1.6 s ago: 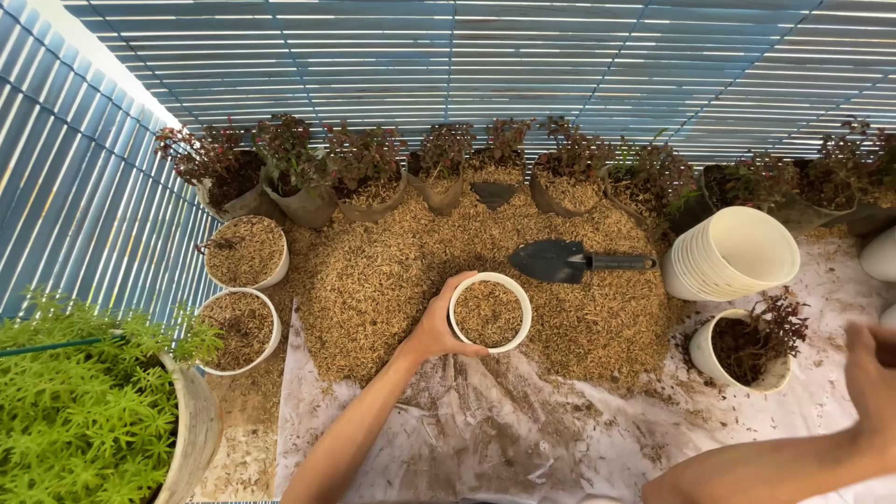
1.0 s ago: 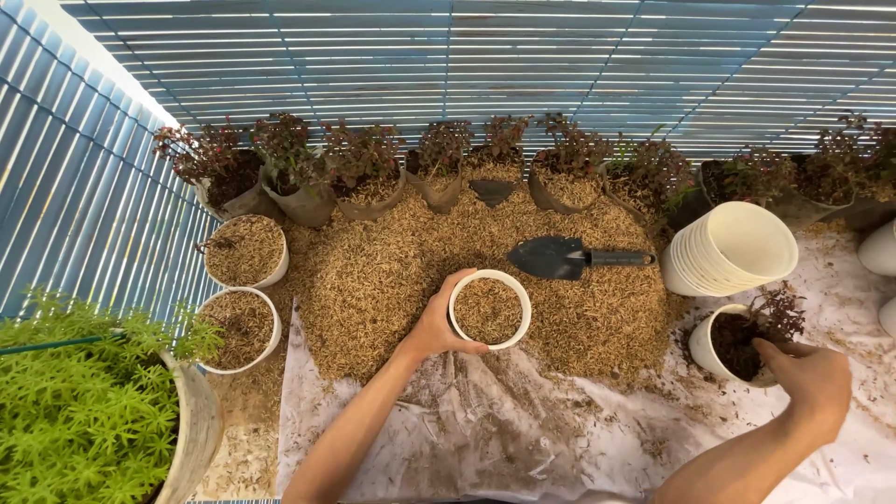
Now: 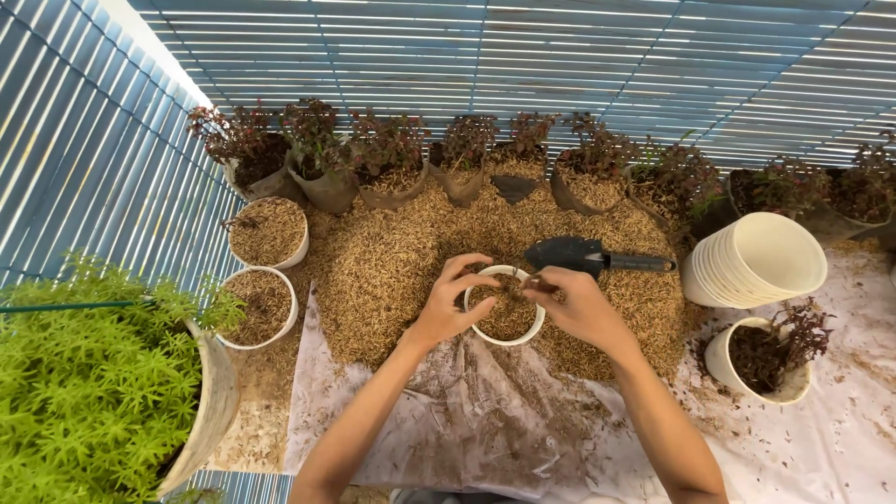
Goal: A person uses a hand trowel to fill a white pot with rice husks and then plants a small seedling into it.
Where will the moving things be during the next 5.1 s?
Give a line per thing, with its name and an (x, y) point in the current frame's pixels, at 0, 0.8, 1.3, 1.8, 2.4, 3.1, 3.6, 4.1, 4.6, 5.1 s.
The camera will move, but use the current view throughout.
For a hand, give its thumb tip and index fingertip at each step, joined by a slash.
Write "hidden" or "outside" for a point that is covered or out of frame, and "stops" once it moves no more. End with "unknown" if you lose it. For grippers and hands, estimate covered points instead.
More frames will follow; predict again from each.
small dark red seedling: (518, 286) (507, 302) stops
left hand: (497, 297)/(500, 283) (484, 312)/(500, 295) (500, 312)/(499, 294) (492, 310)/(494, 297) (490, 307)/(490, 294) (486, 306)/(485, 299) (478, 301)/(483, 294) (487, 297)/(483, 287) (488, 312)/(485, 299) (496, 320)/(489, 304)
right hand: (528, 294)/(526, 295) (523, 325)/(515, 313) (522, 316)/(520, 310) (519, 312)/(513, 301) (513, 319)/(511, 299) (519, 316)/(510, 301) (513, 317)/(511, 297) (505, 318)/(512, 297) (512, 318)/(513, 300) (512, 307)/(514, 294)

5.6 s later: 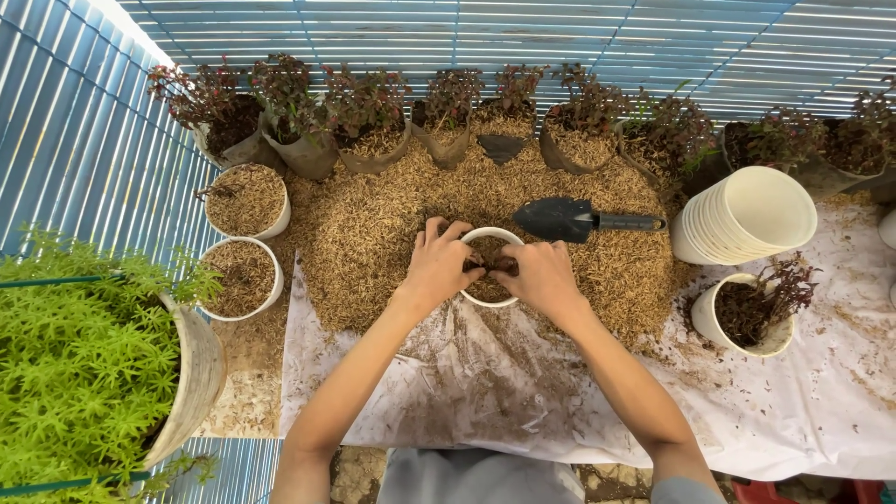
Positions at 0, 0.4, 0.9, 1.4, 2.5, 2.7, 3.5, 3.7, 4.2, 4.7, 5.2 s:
black hand trowel: (581, 220) (581, 220) (581, 220) (578, 218) (559, 228) (612, 238) (522, 234) (514, 231) (569, 231) (561, 267) (571, 237)
left hand: (479, 275)/(466, 260) (477, 270)/(475, 262) (478, 271)/(474, 264) (477, 263)/(474, 259) (459, 262)/(487, 240) (453, 263)/(484, 234) (454, 270)/(483, 231) (452, 270)/(483, 231) (454, 267)/(480, 236) stops
right hand: (497, 279)/(500, 268) (502, 275)/(494, 268) (542, 237)/(541, 220) (592, 225)/(591, 201) (572, 231)/(574, 227) (623, 229)/(642, 254) (525, 262)/(527, 254) (509, 254)/(507, 247) (581, 242)/(581, 238) (582, 274)/(588, 265) (585, 255)/(591, 237)

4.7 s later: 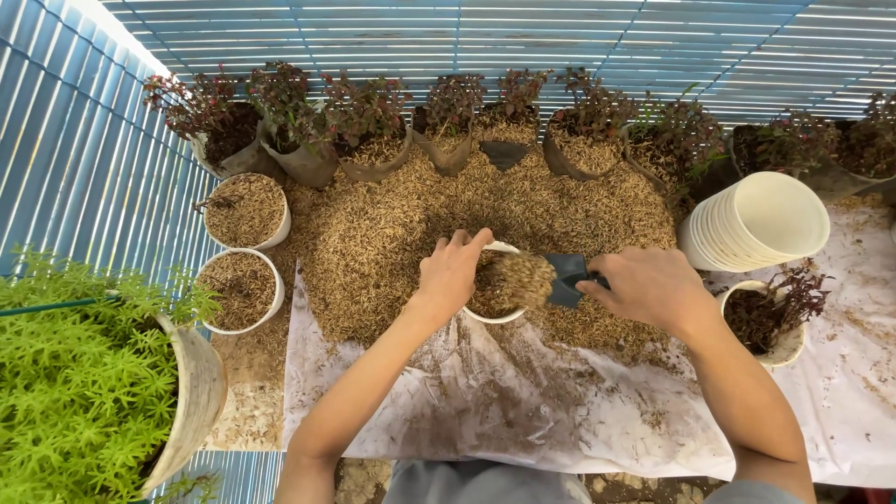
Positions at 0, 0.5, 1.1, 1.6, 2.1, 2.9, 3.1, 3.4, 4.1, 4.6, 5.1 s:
black hand trowel: (567, 279) (577, 248) (555, 241) (562, 270) (591, 240) (533, 225) (531, 227) (541, 238) (561, 267) (564, 249) (559, 253)
left hand: (460, 278)/(484, 247) (454, 276)/(483, 248) (485, 285)/(487, 269) (490, 277)/(484, 269) (501, 322)/(479, 284) (480, 293)/(490, 242) (487, 295)/(484, 245) (490, 304)/(486, 256) (505, 316)/(480, 277) (479, 297)/(471, 278) (492, 334)/(497, 237)
right hand: (589, 286)/(595, 276) (592, 267)/(598, 248) (534, 248)/(520, 252) (534, 271)/(524, 272) (555, 236)/(547, 221) (500, 234)/(492, 235) (497, 238)/(487, 231) (517, 241)/(505, 237) (533, 267)/(521, 263) (539, 250)/(527, 233) (535, 247)/(524, 234)

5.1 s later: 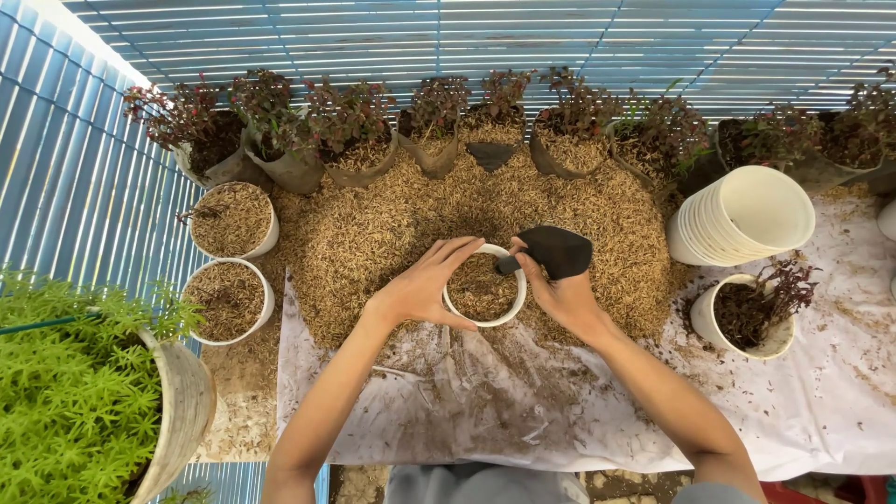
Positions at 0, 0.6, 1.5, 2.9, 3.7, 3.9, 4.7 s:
white pot of rice husks: (484, 286) (487, 291) (486, 299) (479, 299) (477, 301) (478, 300) (479, 307)
black hand trowel: (545, 255) (569, 282) (571, 309) (574, 254) (620, 325) (625, 354) (536, 248)
small dark red seedling: (480, 286) (483, 291) (482, 299) (475, 296) (473, 298) (473, 297) (474, 304)
left hand: (481, 338)/(484, 240) (501, 348)/(460, 259) (489, 350)/(482, 254) (490, 346)/(463, 259) (482, 349)/(468, 258) (480, 350)/(471, 257) (475, 358)/(476, 263)
right hand: (521, 250)/(510, 237) (546, 273)/(529, 271) (524, 307)/(521, 299) (570, 267)/(569, 251) (641, 327)/(638, 340) (637, 353)/(663, 378) (533, 260)/(547, 273)

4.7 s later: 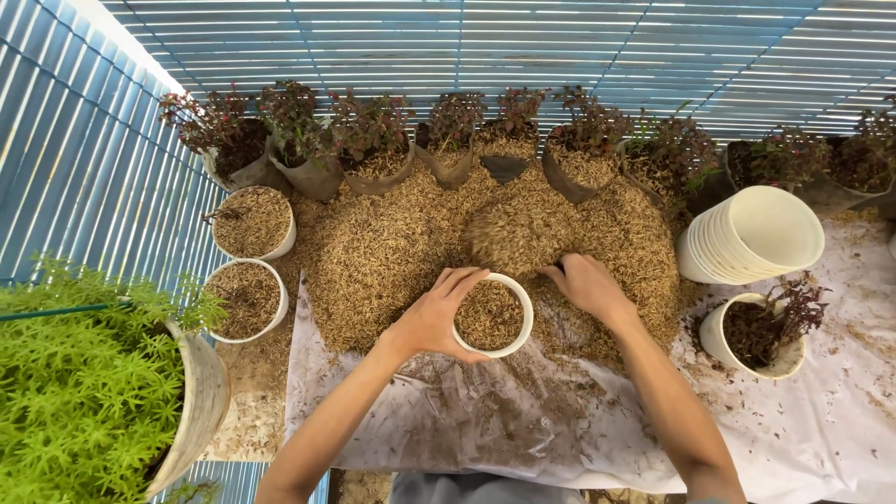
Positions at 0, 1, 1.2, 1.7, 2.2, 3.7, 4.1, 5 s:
white pot of rice husks: (491, 315) (474, 284) (471, 288) (491, 326) (495, 316) (499, 286) stops
black hand trowel: (547, 260) (558, 344) (539, 318) (532, 284) (546, 276) (583, 290) (583, 286) (573, 296)
small dark red seedling: (487, 312) (471, 283) (468, 287) (488, 323) (492, 313) (494, 279) stops
left hand: (487, 365)/(490, 271) (476, 333)/(464, 245) (471, 340)/(464, 250) (485, 377)/(496, 290) (492, 366)/(495, 278) (500, 291)/(493, 278) stops
right hand: (545, 272)/(558, 286) (580, 344)/(588, 362) (549, 322)/(563, 346) (519, 286)/(533, 292) (545, 285)/(555, 298) (596, 297)/(615, 309) (603, 288)/(628, 298) (598, 299)/(634, 313)

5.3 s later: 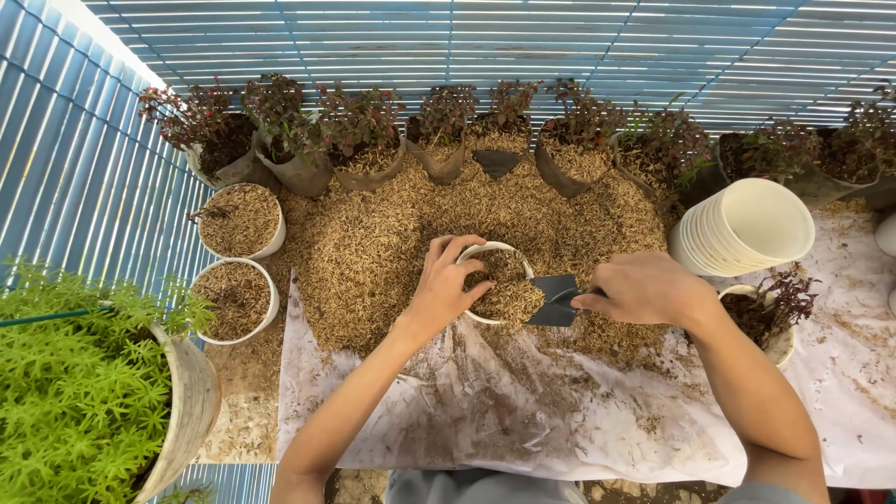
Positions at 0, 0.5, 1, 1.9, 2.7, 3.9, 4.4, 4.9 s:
black hand trowel: (552, 301) (561, 262) (576, 248) (602, 240) (565, 302) (586, 245) (580, 227) (573, 230)
left hand: (490, 283)/(485, 274) (489, 286)/(485, 278) (517, 312)/(484, 264) (518, 322)/(487, 245) (519, 325)/(486, 242) (522, 321)/(483, 242) (515, 321)/(487, 235) (506, 329)/(495, 237)
right hand: (580, 299)/(613, 311) (588, 264)/(622, 270) (594, 261)/(615, 253) (572, 256)/(563, 231) (527, 297)/(515, 281) (548, 245)/(546, 219) (543, 232)/(541, 206) (530, 232)/(526, 209)

